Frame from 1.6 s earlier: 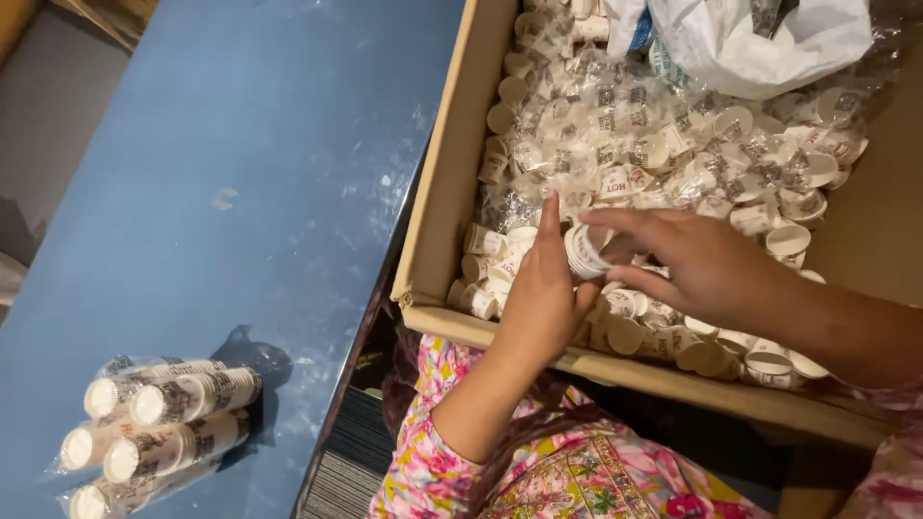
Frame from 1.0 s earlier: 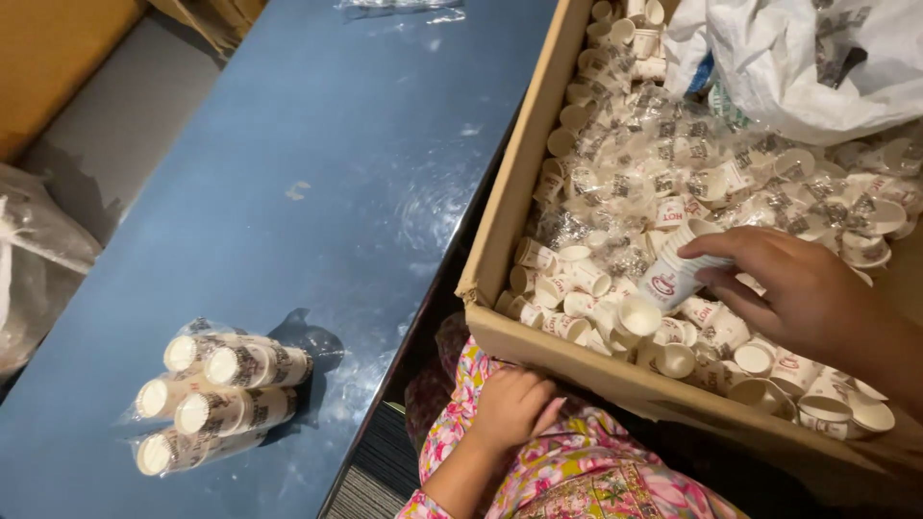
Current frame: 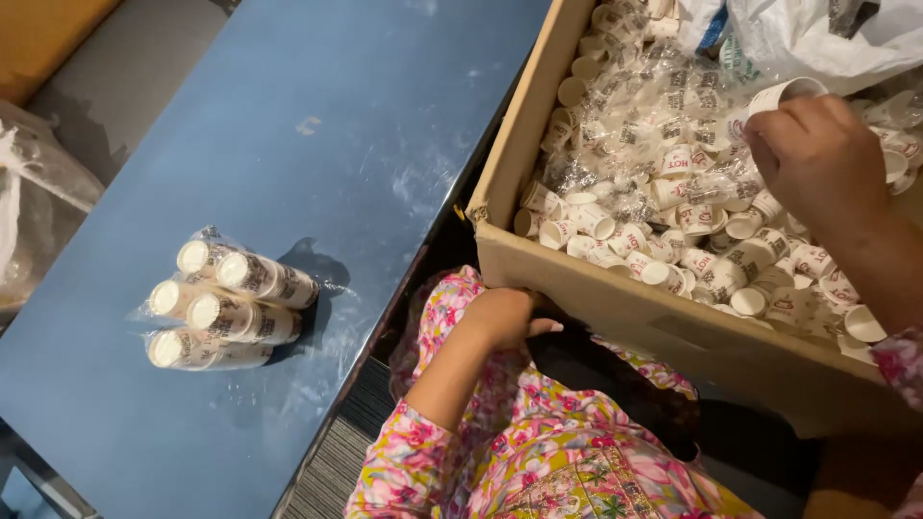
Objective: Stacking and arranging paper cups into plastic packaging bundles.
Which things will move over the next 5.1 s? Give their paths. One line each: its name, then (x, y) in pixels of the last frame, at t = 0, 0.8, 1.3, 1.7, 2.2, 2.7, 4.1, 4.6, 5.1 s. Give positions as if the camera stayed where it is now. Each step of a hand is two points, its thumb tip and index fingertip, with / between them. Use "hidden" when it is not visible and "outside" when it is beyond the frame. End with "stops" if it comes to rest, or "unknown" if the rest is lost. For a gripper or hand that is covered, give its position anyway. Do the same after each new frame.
stack of nested paper cups: (779, 104) (676, 180) (632, 164) (628, 173) (717, 175) (658, 167) (634, 179) (644, 178) (617, 157)
small white paper cup: hidden hidden hidden (640, 207) (742, 172) hidden hidden hidden hidden
small white paper cup: hidden hidden hidden hidden hidden hidden (681, 169) (664, 145) hidden
left hand: (556, 326)/(551, 311) (677, 209)/(670, 131) (638, 194)/(623, 124) (632, 204)/(621, 136) (704, 224)/(701, 140) (655, 203)/(651, 131) (624, 220)/(634, 180) (655, 206)/(629, 136) (626, 184)/(605, 122)
right hand: (747, 138)/(762, 138) (680, 209)/(694, 156) (644, 216)/(645, 188) (635, 215)/(625, 178) (744, 192)/(753, 155) (672, 246)/(664, 229) (678, 179)/(661, 155) (688, 150)/(685, 117) (638, 220)/(622, 215)

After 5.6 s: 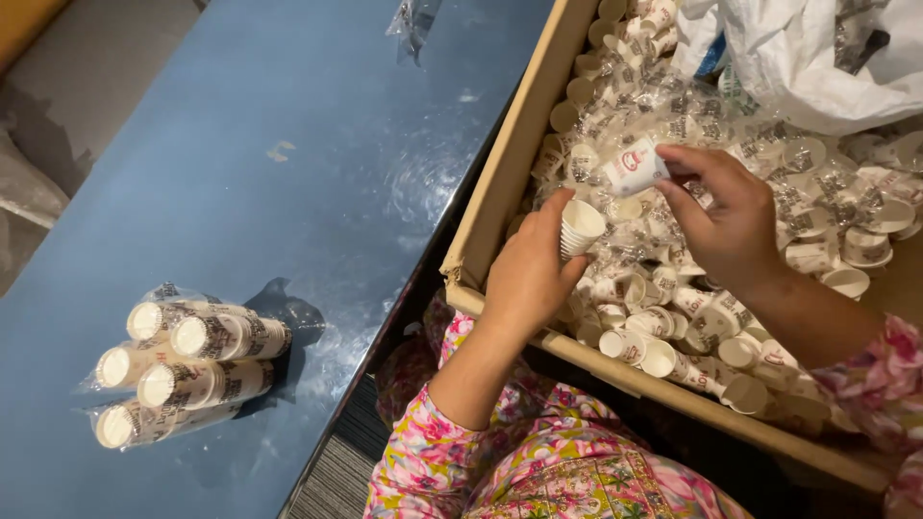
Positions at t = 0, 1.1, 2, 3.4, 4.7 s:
stack of nested paper cups: (578, 229) (574, 217) (511, 192) (543, 210) (569, 222)
left hand: (584, 262)/(564, 189) (580, 248)/(561, 173) (540, 220)/(493, 160) (557, 242)/(526, 163) (572, 260)/(553, 178)
right hand: (656, 187)/(656, 160) (591, 270)/(578, 257) (552, 247)/(539, 216) (570, 233)/(562, 228) (550, 318)/(549, 311)

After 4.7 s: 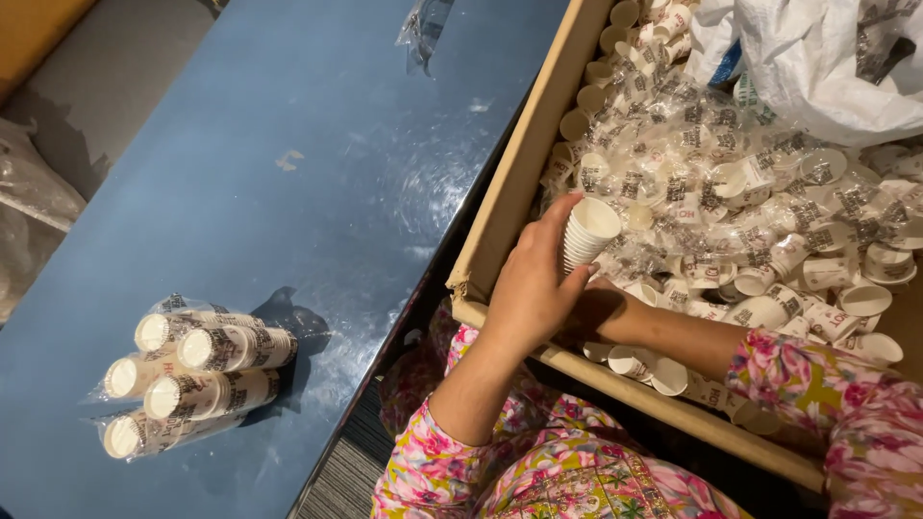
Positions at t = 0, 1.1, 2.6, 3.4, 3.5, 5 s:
stack of nested paper cups: (587, 235) (587, 229) (580, 233) (540, 214) (541, 211) (561, 217)
left hand: (589, 272)/(573, 191) (583, 266)/(575, 189) (584, 267)/(565, 196) (563, 243)/(518, 174) (564, 242)/(518, 174) (564, 253)/(545, 187)
right hand: (563, 330)/(562, 323) (676, 167)/(675, 151) (624, 183)/(636, 150) (594, 245)/(591, 238) (600, 244)/(596, 237) (563, 249)/(557, 217)

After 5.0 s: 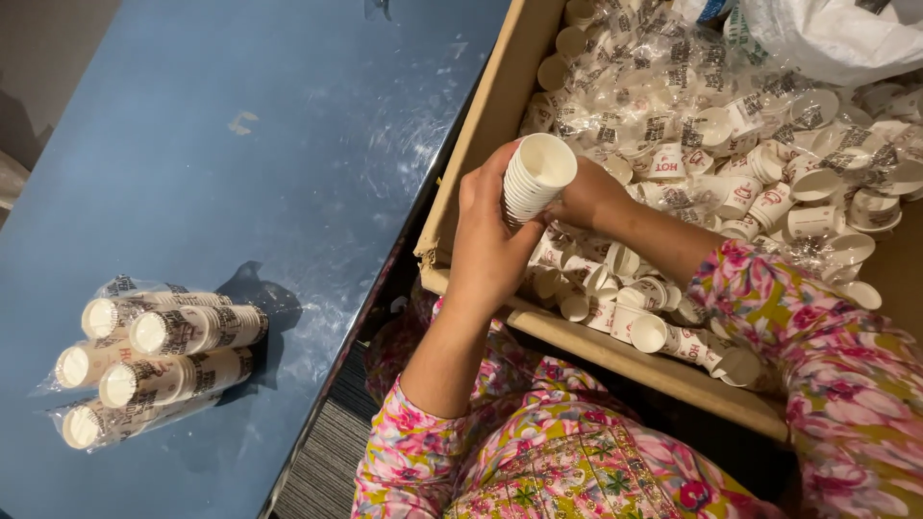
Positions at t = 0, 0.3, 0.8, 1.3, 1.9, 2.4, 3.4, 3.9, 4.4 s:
stack of nested paper cups: (537, 177) (536, 181) (538, 194) (534, 177) (537, 176) (551, 181) (577, 192) (578, 193) (582, 212)
small white paper cup: hidden (591, 88) (571, 156) hidden hidden hidden hidden hidden hidden
small white paper cup: hidden hidden hidden hidden hidden hidden hidden (644, 154) (684, 190)
left hand: (541, 216)/(517, 144) (541, 221)/(506, 141) (552, 226)/(531, 154) (550, 216)/(518, 154) (551, 214)/(522, 149) (556, 219)/(534, 152) (560, 236)/(563, 163) (558, 239)/(563, 166) (567, 252)/(574, 181)
right hand: (543, 210)/(535, 175) (618, 59)/(590, 50) (561, 204)/(544, 151) (590, 189)/(591, 136) (604, 270)/(572, 230) (664, 145)/(648, 128) (622, 236)/(616, 202) (631, 188)/(634, 168) (658, 226)/(673, 187)

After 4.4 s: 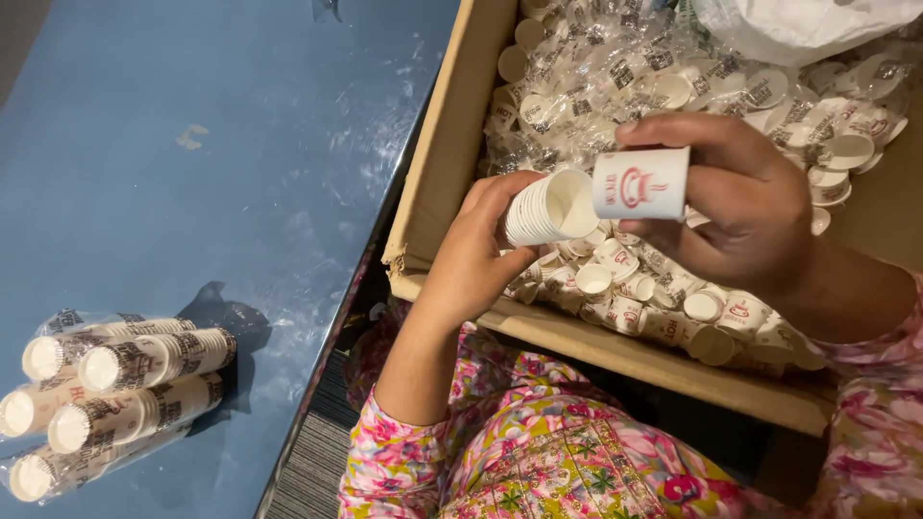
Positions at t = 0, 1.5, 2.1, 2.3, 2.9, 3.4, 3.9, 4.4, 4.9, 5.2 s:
stack of nested paper cups: (548, 209) (529, 189) (523, 192) (513, 180) (517, 176) (500, 161) (349, 321) (287, 361) (292, 346) (290, 347)
left hand: (537, 251)/(538, 180) (541, 232)/(515, 161) (533, 232)/(510, 162) (527, 221)/(494, 156) (532, 224)/(493, 158) (536, 239)/(459, 143) (393, 370)/(314, 364) (292, 378)/(255, 372) (308, 365)/(274, 366) (313, 366)/(277, 369)
right hand: (618, 221)/(630, 181) (541, 209)/(538, 190) (564, 178)/(558, 141) (552, 181)/(538, 128) (628, 86)/(646, 57) (511, 227)/(509, 110) (362, 298)/(335, 226) (337, 367)/(330, 365) (325, 362)/(315, 339) (332, 363)/(298, 334)

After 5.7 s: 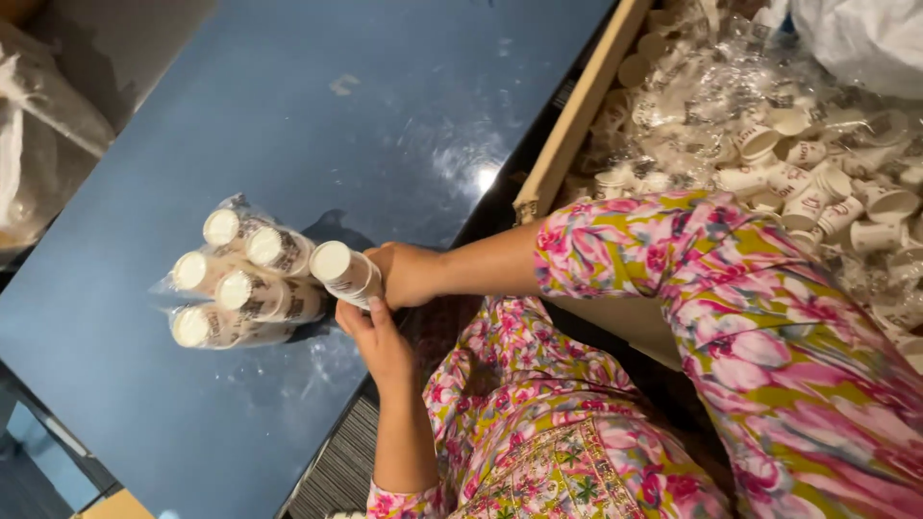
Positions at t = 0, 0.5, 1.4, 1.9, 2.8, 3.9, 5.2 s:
stack of nested paper cups: (348, 274) (458, 276) (646, 158) (642, 150) (659, 168) (724, 173) (785, 223)
clear plastic sleeve: hidden hidden (693, 72) (698, 93) hidden hidden (658, 178)
left hand: (375, 297)/(350, 282) (510, 274)/(456, 226) (650, 207)/(623, 160) (654, 198)/(625, 152) (676, 207)/(673, 180) (710, 244)/(694, 171) (660, 195)/(672, 151)
right hand: (372, 314)/(350, 289) (542, 213)/(509, 181) (709, 88)/(699, 72) (711, 99)/(708, 85) (755, 223)/(740, 171) (693, 250)/(720, 212) (828, 232)/(768, 178)

